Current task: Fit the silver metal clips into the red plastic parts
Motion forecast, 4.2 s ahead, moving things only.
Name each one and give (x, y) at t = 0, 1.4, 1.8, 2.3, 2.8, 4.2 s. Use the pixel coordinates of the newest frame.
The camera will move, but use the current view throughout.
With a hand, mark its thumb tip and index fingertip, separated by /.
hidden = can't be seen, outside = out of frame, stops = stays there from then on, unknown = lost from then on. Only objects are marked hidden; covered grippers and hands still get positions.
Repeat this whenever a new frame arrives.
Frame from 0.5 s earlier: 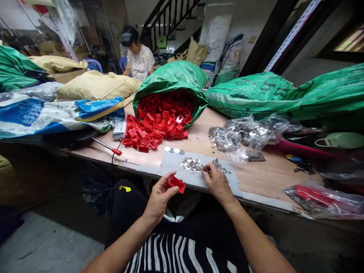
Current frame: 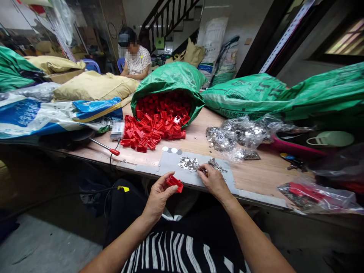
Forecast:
red plastic part: (175, 184) (180, 180) (180, 181) (181, 183) (184, 189) (178, 185)
left hand: (177, 185)/(174, 172) (183, 182)/(181, 168) (182, 183)/(181, 169) (182, 184)/(181, 170) (186, 194)/(184, 178) (183, 190)/(179, 180)
right hand: (200, 171)/(199, 171) (189, 189)/(184, 189) (188, 190)/(184, 188) (189, 190)/(185, 190) (187, 193)/(192, 193) (197, 180)/(195, 178)

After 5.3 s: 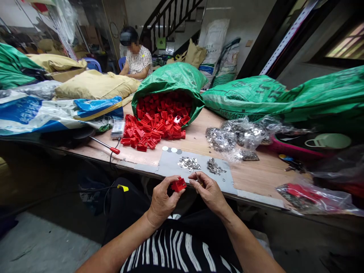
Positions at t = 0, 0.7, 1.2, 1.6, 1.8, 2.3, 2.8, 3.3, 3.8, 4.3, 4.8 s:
red plastic part: (179, 185) (177, 180) (178, 181) (172, 173) (173, 172) (172, 172) (172, 172) (172, 172) (172, 174) (174, 173) (168, 174)
small yellow-handled screwdriver: (198, 180) (190, 175) (190, 173) (188, 176) (186, 177) (180, 177) (180, 176) (179, 177) (179, 179) (182, 177) (186, 175)
left hand: (182, 189)/(181, 178) (180, 184)/(179, 175) (181, 185)/(181, 174) (173, 177)/(176, 169) (174, 177)/(178, 168) (174, 177)/(178, 168) (174, 177)/(177, 168) (174, 177)/(177, 169) (174, 179)/(177, 172) (174, 178)/(179, 168) (171, 173)/(169, 170)
right hand: (190, 180)/(189, 179) (185, 178)/(188, 180) (183, 177)/(187, 178) (186, 177)/(182, 174) (183, 178)/(180, 177) (182, 178)/(179, 178) (183, 177)/(179, 179) (182, 177)/(179, 179) (182, 178)/(179, 180) (181, 177)/(179, 180) (187, 177)/(184, 176)

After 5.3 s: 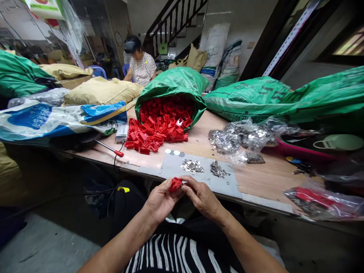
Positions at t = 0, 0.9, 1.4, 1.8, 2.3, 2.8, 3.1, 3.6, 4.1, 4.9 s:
red plastic part: (144, 151) (144, 151) (144, 151) (144, 151) (144, 151) (148, 155) (153, 157) (178, 182) (183, 187) (186, 191)
small yellow-handled screwdriver: (186, 184) hidden hidden hidden hidden hidden (228, 179) (228, 178) (238, 182) (195, 190)
left hand: (172, 179)/(176, 180) (173, 180)/(175, 182) (172, 186)/(171, 192) (175, 198)/(174, 193) (150, 156)/(144, 148) (147, 157)/(145, 152) (148, 158)/(150, 156) (176, 182)/(174, 177) (186, 193)/(183, 182) (184, 193)/(189, 187)
right hand: (183, 186)/(177, 178) (181, 186)/(178, 185) (177, 193)/(176, 183) (183, 195)/(180, 189) (190, 196)/(187, 191) (216, 186)/(213, 182) (229, 181)/(226, 177) (227, 178)/(225, 178) (232, 181)/(231, 181) (195, 190)/(191, 190)

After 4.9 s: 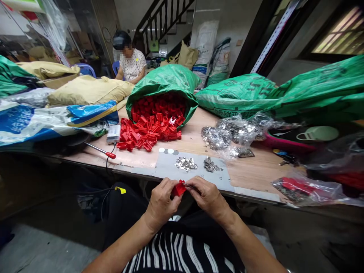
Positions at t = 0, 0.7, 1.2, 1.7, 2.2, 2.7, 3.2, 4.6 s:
small yellow-handled screwdriver: (188, 187) (189, 187) (198, 183) (194, 188) (193, 185) (193, 183) (194, 186) (201, 177)
left hand: (178, 191)/(182, 184) (179, 191)/(183, 184) (179, 191)/(183, 184) (184, 196)/(188, 189) (188, 196)/(187, 187) (185, 197)/(183, 188) (185, 198)/(183, 188) (178, 192)/(176, 183)
right hand: (188, 186)/(184, 187) (189, 187)/(184, 187) (190, 183)/(189, 184) (187, 188)/(192, 189) (189, 188)/(189, 184) (188, 190)/(188, 184) (188, 192)/(186, 185) (191, 175)/(191, 174)

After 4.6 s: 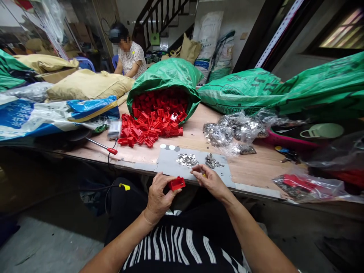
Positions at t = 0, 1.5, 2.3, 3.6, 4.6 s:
red plastic part: (177, 184) (176, 183) (179, 186) (171, 171) (171, 168)
small yellow-handled screwdriver: (202, 174) (202, 172) (192, 178) (188, 172) (178, 173)
left hand: (180, 188)/(178, 179) (180, 186)/(177, 179) (182, 189)/(183, 180) (175, 175)/(176, 165) (174, 173)/(177, 164)
right hand: (193, 172)/(193, 170) (192, 171)/(194, 173) (182, 178)/(187, 183) (187, 174)/(182, 170) (182, 175)/(177, 175)

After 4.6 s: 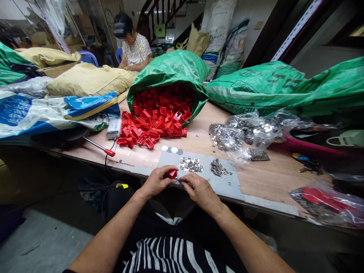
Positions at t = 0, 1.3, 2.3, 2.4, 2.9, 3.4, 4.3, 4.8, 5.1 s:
red plastic part: (172, 174) (176, 181) (172, 174) (172, 174) (170, 173) (171, 180) (175, 196) hidden hidden
small yellow-handled screwdriver: (180, 180) (194, 181) (179, 179) (179, 179) (177, 178) (190, 183) (223, 178) (238, 176) (227, 170)
left hand: (175, 180)/(179, 170) (180, 187)/(179, 173) (175, 180)/(177, 171) (175, 179)/(177, 171) (176, 180)/(176, 171) (176, 182)/(173, 176) (172, 188)/(171, 194) (172, 204)/(174, 194) (163, 179)/(165, 175)
right hand: (184, 183)/(178, 182) (186, 182)/(185, 176) (182, 181)/(179, 181) (182, 180)/(179, 181) (180, 180)/(178, 180) (191, 186)/(184, 179) (184, 188)/(177, 190) (237, 178)/(233, 174) (230, 171)/(227, 169)

